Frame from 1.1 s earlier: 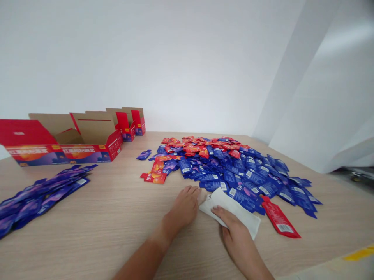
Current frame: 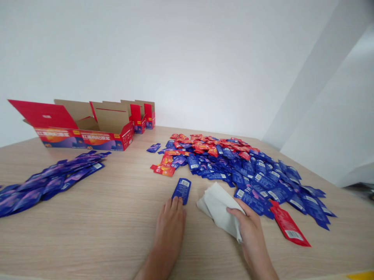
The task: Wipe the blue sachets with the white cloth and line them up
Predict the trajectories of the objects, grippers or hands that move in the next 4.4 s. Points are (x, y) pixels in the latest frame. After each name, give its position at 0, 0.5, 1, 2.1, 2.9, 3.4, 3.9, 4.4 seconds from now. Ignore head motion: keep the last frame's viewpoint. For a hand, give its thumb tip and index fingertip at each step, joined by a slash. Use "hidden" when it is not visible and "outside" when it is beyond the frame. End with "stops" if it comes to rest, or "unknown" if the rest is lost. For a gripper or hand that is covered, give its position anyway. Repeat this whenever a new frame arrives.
white cloth: (221, 208) (232, 215) (238, 214) (222, 200) (220, 197) (197, 211) (202, 204) (212, 192)
blue sachet: (181, 191) (179, 188) (199, 220) (194, 212) (193, 211) (189, 216) (184, 221) (191, 210)
left hand: (180, 211)/(182, 200) (169, 208)/(178, 193) (181, 211)/(184, 202) (194, 251)/(190, 228) (193, 250)/(189, 228) (192, 250)/(191, 230) (192, 248)/(188, 227) (192, 247)/(187, 226)
right hand: (229, 207)/(225, 200) (241, 213)/(238, 203) (246, 212)/(242, 201) (217, 214)/(204, 196) (215, 214)/(201, 194) (206, 222)/(191, 203) (211, 222)/(193, 203) (208, 213)/(194, 195)

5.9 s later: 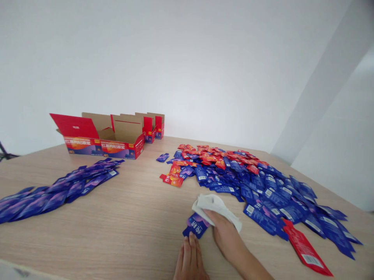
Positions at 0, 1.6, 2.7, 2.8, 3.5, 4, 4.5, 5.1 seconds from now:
white cloth: (216, 210) (218, 202) (214, 205) (219, 201) (229, 210) (232, 216) (229, 219) (214, 229)
blue sachet: (198, 225) (198, 219) (196, 223) (198, 220) (199, 229) (192, 219) (204, 228) (202, 230)
left hand: (198, 257)/(195, 239) (192, 259)/(194, 239) (194, 262)/(196, 241) (193, 260)/(195, 241) (191, 238)/(189, 220) (181, 220)/(187, 216) (191, 246)/(195, 226) (192, 263)/(195, 241)
right hand: (214, 226)/(199, 210) (214, 220)/(199, 205) (216, 226)/(199, 207) (218, 221)/(202, 203) (232, 221)/(222, 211) (237, 220)/(229, 212) (233, 223)/(224, 213) (201, 246)/(190, 226)

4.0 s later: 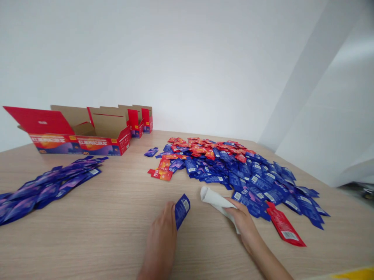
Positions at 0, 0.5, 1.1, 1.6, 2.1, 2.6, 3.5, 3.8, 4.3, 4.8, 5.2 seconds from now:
white cloth: (220, 204) (217, 207) (203, 218) (212, 209) (217, 212) (214, 216) (197, 220) (224, 215) (196, 218) (228, 207) (221, 204)
blue sachet: (181, 211) (193, 218) (192, 220) (191, 222) (190, 221) (188, 223) (191, 219) (192, 217) stops
left hand: (169, 214)/(177, 208) (181, 237)/(185, 218) (183, 252)/(185, 232) (180, 252)/(185, 228) (178, 249)/(180, 226) (178, 252)/(182, 229) (178, 252)/(181, 230) (179, 251)/(182, 229) (184, 249)/(181, 230) stops
right hand: (225, 207)/(217, 200) (220, 210)/(212, 202) (190, 236)/(179, 218) (203, 219)/(195, 203) (202, 220)/(195, 204) (198, 226)/(192, 208) (200, 231)/(190, 214) (207, 221)/(203, 205) (199, 227)/(190, 211) (209, 216)/(204, 203) (205, 219)/(198, 204)

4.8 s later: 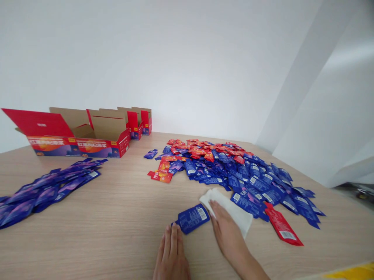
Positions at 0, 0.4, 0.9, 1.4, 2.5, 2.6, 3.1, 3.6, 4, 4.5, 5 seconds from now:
white cloth: (227, 209) (220, 207) (211, 210) (191, 216) (191, 217) (203, 206) (217, 201) (198, 215) (190, 218) (212, 199) (194, 217)
blue sachet: (193, 219) (191, 218) (187, 220) (198, 203) (198, 202) (186, 223) (190, 216) (193, 208) (195, 202) (189, 214) (188, 214)
right hand: (208, 219)/(203, 205) (204, 221)/(198, 207) (198, 222)/(192, 207) (192, 229)/(184, 213) (195, 229)/(184, 213) (199, 222)/(191, 207) (204, 215)/(198, 202) (200, 222)/(191, 208) (194, 226)/(184, 212) (200, 214)/(193, 202) (194, 224)/(185, 210)

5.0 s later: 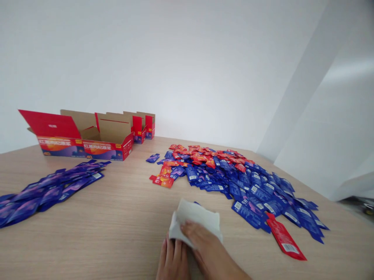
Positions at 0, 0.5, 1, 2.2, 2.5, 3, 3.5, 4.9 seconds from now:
white cloth: (196, 222) (214, 203) (201, 214) (221, 212) (221, 211) (221, 210) (217, 216) (214, 210)
blue sachet: (190, 217) (190, 217) (184, 229) (125, 202) (103, 192) (92, 184) (100, 181) (100, 181)
blue sachet: (247, 215) (247, 215) (247, 215) (247, 215) (247, 215) (247, 215) (239, 206) (183, 226)
left hand: (181, 254)/(184, 236) (181, 256)/(183, 235) (180, 255)/(183, 235) (118, 208)/(121, 201) (122, 206)/(121, 198) (106, 196)/(98, 192) (148, 207)/(148, 198) (178, 229)/(178, 235)
right hand: (196, 229)/(186, 214) (201, 220)/(194, 207) (198, 223)/(190, 209) (211, 216)/(208, 208) (211, 216)/(207, 209) (211, 217)/(207, 209) (229, 206)/(226, 201) (215, 224)/(210, 214)

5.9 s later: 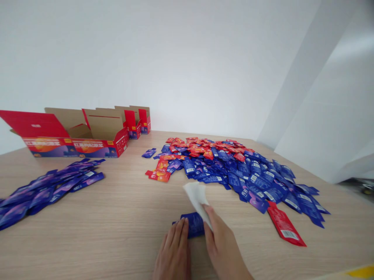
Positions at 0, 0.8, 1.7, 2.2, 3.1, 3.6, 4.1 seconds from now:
white cloth: (198, 201) (206, 213) (202, 204) (208, 206) (217, 204) (217, 203) (222, 204)
blue sachet: (192, 225) (184, 225) (189, 222) (188, 221) (191, 218) (192, 217) (193, 215)
left hand: (182, 247)/(188, 223) (178, 252)/(187, 228) (177, 258)/(186, 230) (176, 257)/(183, 230) (179, 255)/(183, 229) stops
right hand: (208, 222)/(200, 207) (202, 235)/(186, 215) (206, 229)/(189, 212) (209, 226)/(193, 210) (211, 225)/(195, 205) (214, 224)/(197, 204) (207, 219)/(194, 201)

